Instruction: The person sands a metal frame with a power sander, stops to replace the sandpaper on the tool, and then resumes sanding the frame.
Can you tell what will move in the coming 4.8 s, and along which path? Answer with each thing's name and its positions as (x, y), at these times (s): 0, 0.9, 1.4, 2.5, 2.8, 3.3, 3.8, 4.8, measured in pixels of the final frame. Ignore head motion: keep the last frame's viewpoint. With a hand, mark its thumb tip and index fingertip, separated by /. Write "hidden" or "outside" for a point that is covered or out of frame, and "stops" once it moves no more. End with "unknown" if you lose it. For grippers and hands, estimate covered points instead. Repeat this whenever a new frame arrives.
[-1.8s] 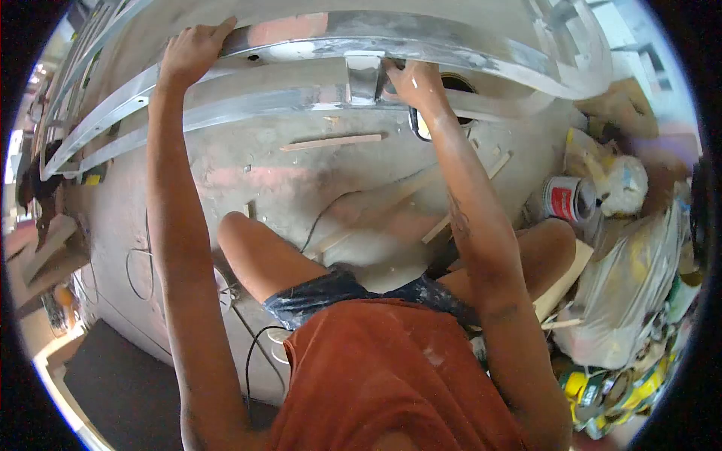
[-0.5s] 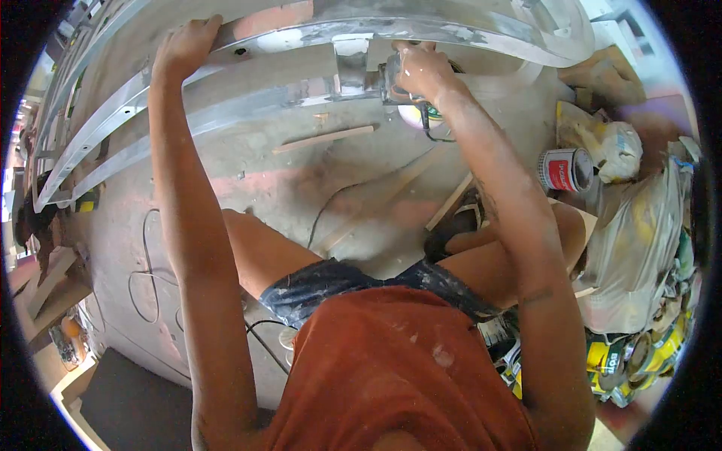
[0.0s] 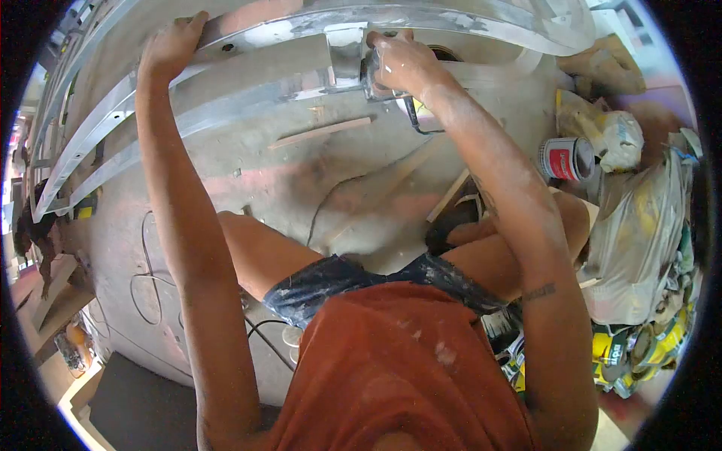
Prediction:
corded power sander: (386, 74) (389, 78) (396, 59) (395, 65) (394, 66) (393, 65) (383, 64) (388, 80)
left hand: (194, 31)/(202, 17) (192, 29)/(197, 16) (193, 30)/(195, 18) (190, 30)/(196, 15) (192, 29)/(195, 18) (193, 23)/(196, 15) (183, 30)/(188, 23) (185, 32)/(190, 26)
right hand: (387, 64)/(377, 38) (386, 65)/(378, 41) (376, 50)/(377, 34) (374, 44)/(376, 35) (369, 47)/(372, 35) (366, 47)/(373, 37) (375, 44)/(375, 34) (387, 60)/(377, 42)

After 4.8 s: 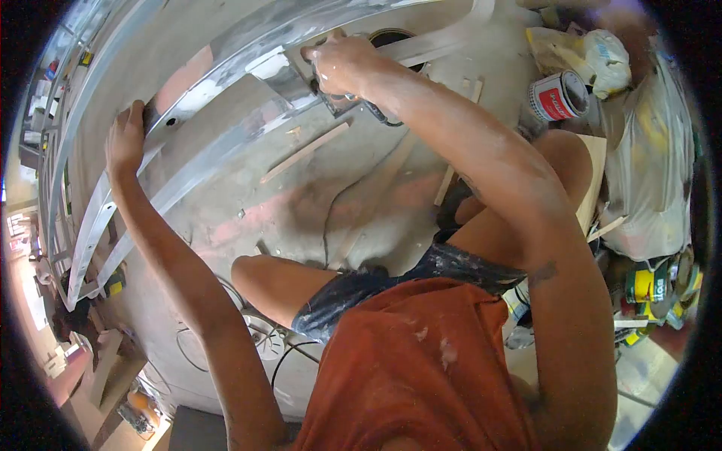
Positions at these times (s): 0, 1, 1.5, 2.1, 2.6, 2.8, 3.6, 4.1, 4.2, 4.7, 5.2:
corded power sander: (337, 86) (333, 78) (335, 77) (369, 71) (335, 76) (377, 67) (389, 167) (379, 187) stops
worn whitish sandpaper sheet: hidden hidden hidden hidden hidden hidden (373, 157) (366, 184) (363, 190) (369, 189) (368, 186)
left hand: (137, 115)/(140, 107) (139, 104)/(138, 105) (138, 108)/(139, 105) (139, 109)/(141, 102) (139, 108)/(142, 104) (139, 109)/(141, 103) (299, 183)/(296, 177) (330, 199)/(349, 171) (336, 205)/(341, 182) (357, 188)/(347, 184) (357, 183)/(355, 178)
right hand: (327, 68)/(312, 53) (324, 63)/(316, 52) (325, 60)/(318, 48) (367, 54)/(345, 29) (332, 67)/(327, 41) (371, 64)/(367, 19) (411, 158)/(397, 161) (390, 158)/(378, 174) (377, 158)/(360, 166) (377, 153)/(361, 167) (371, 173)/(368, 170)

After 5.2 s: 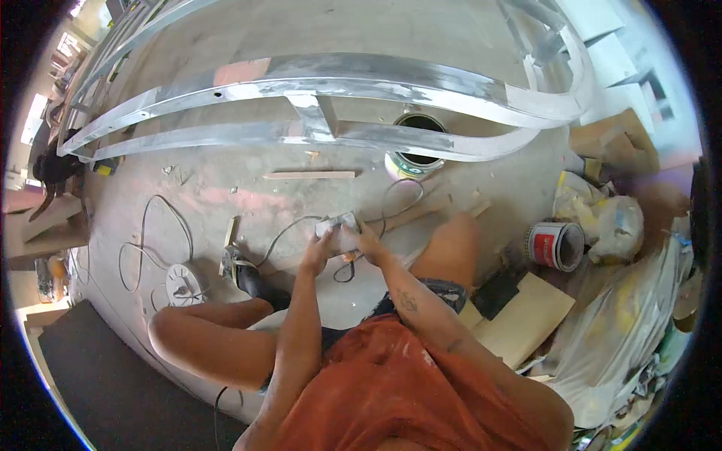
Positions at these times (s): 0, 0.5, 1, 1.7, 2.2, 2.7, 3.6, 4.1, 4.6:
corded power sander: (342, 239) (340, 243) (341, 241) (345, 244) (338, 249) (340, 246) (327, 226) (331, 224) (339, 232)
worn whitish sandpaper sheet: (337, 232) (338, 237) (340, 238) (344, 241) (335, 246) (337, 241) (323, 219) (327, 215) (342, 200)
left hand: (330, 224)/(332, 220) (328, 227)/(328, 225) (309, 234)/(318, 232) (322, 248)/(322, 237) (316, 250)/(326, 231) (317, 241)/(317, 224) (321, 235)/(308, 227) (324, 231)/(318, 223) (332, 246)/(333, 233)
right hand: (344, 223)/(346, 219) (341, 233)/(349, 226) (341, 233)/(351, 223) (353, 227)/(340, 216) (349, 227)/(329, 228) (356, 220)/(352, 211) (338, 230)/(346, 213) (343, 225)/(347, 217) (358, 196)/(358, 188)

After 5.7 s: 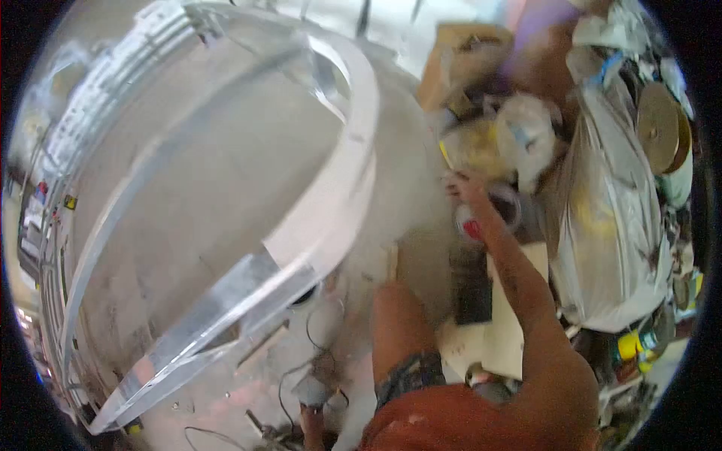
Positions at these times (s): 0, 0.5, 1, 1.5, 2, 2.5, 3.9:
corded power sander: (315, 392) (315, 388) (311, 391) (299, 413) (312, 391) (321, 393) (324, 395)
black sandpaper sheet with yellow backing: (472, 295) (472, 298) (463, 295) (261, 371) (281, 363) (290, 372) (294, 379)
left hand: (321, 405)/(311, 396) (298, 395)/(286, 388) (303, 391)/(283, 382) (275, 390)/(266, 383) (286, 384)/(282, 380) (296, 394)/(299, 390) (304, 403)/(304, 399)
right hand: (452, 175)/(456, 169) (478, 301)/(476, 272) (470, 285)/(463, 268) (287, 391)/(285, 380) (296, 370)/(297, 362) (305, 377)/(311, 367) (311, 375)/(311, 370)

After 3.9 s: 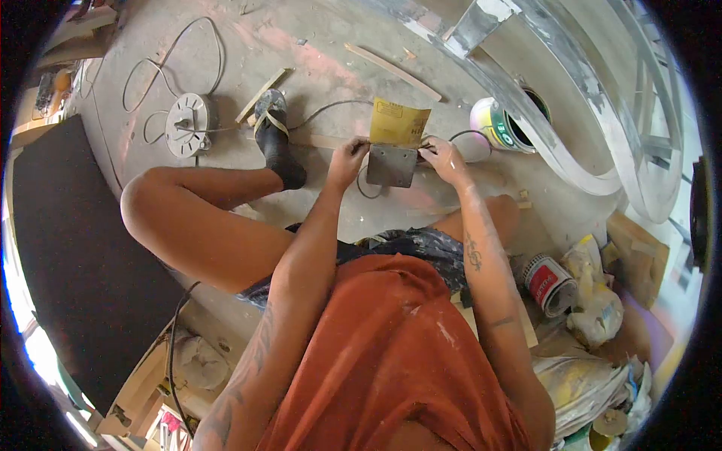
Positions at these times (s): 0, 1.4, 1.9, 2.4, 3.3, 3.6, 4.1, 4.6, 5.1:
black sandpaper sheet with yellow backing: (398, 123) (398, 123) (396, 121) (389, 121) (390, 107) (387, 106) (391, 106) (392, 107) (388, 116)
right hand: (421, 147)/(422, 144) (420, 146)/(422, 144) (420, 148)/(419, 144) (404, 154)/(411, 141) (411, 133)/(411, 133) (410, 131)/(409, 131) (415, 130)/(411, 137) (416, 130)/(413, 135) (411, 140)/(406, 126)

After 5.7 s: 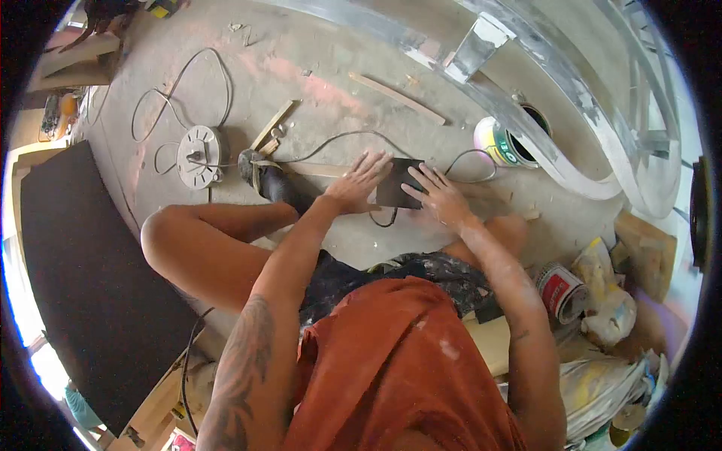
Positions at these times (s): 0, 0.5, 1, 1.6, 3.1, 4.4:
corded power sander: (397, 188) (399, 171) (399, 180) stops
black sandpaper sheet with yellow backing: (399, 183) (399, 151) (398, 163) (399, 162) (391, 160) (397, 162)
left hand: (375, 198)/(392, 160) (388, 158)/(403, 139) (388, 166)/(396, 154) (386, 162)/(390, 154) (377, 164)/(391, 152) (380, 164)/(396, 157)
right hand: (421, 204)/(404, 181) (422, 158)/(412, 140) (412, 165)/(407, 154) (410, 163)/(410, 156) (400, 162)/(402, 157) (410, 165)/(406, 159)

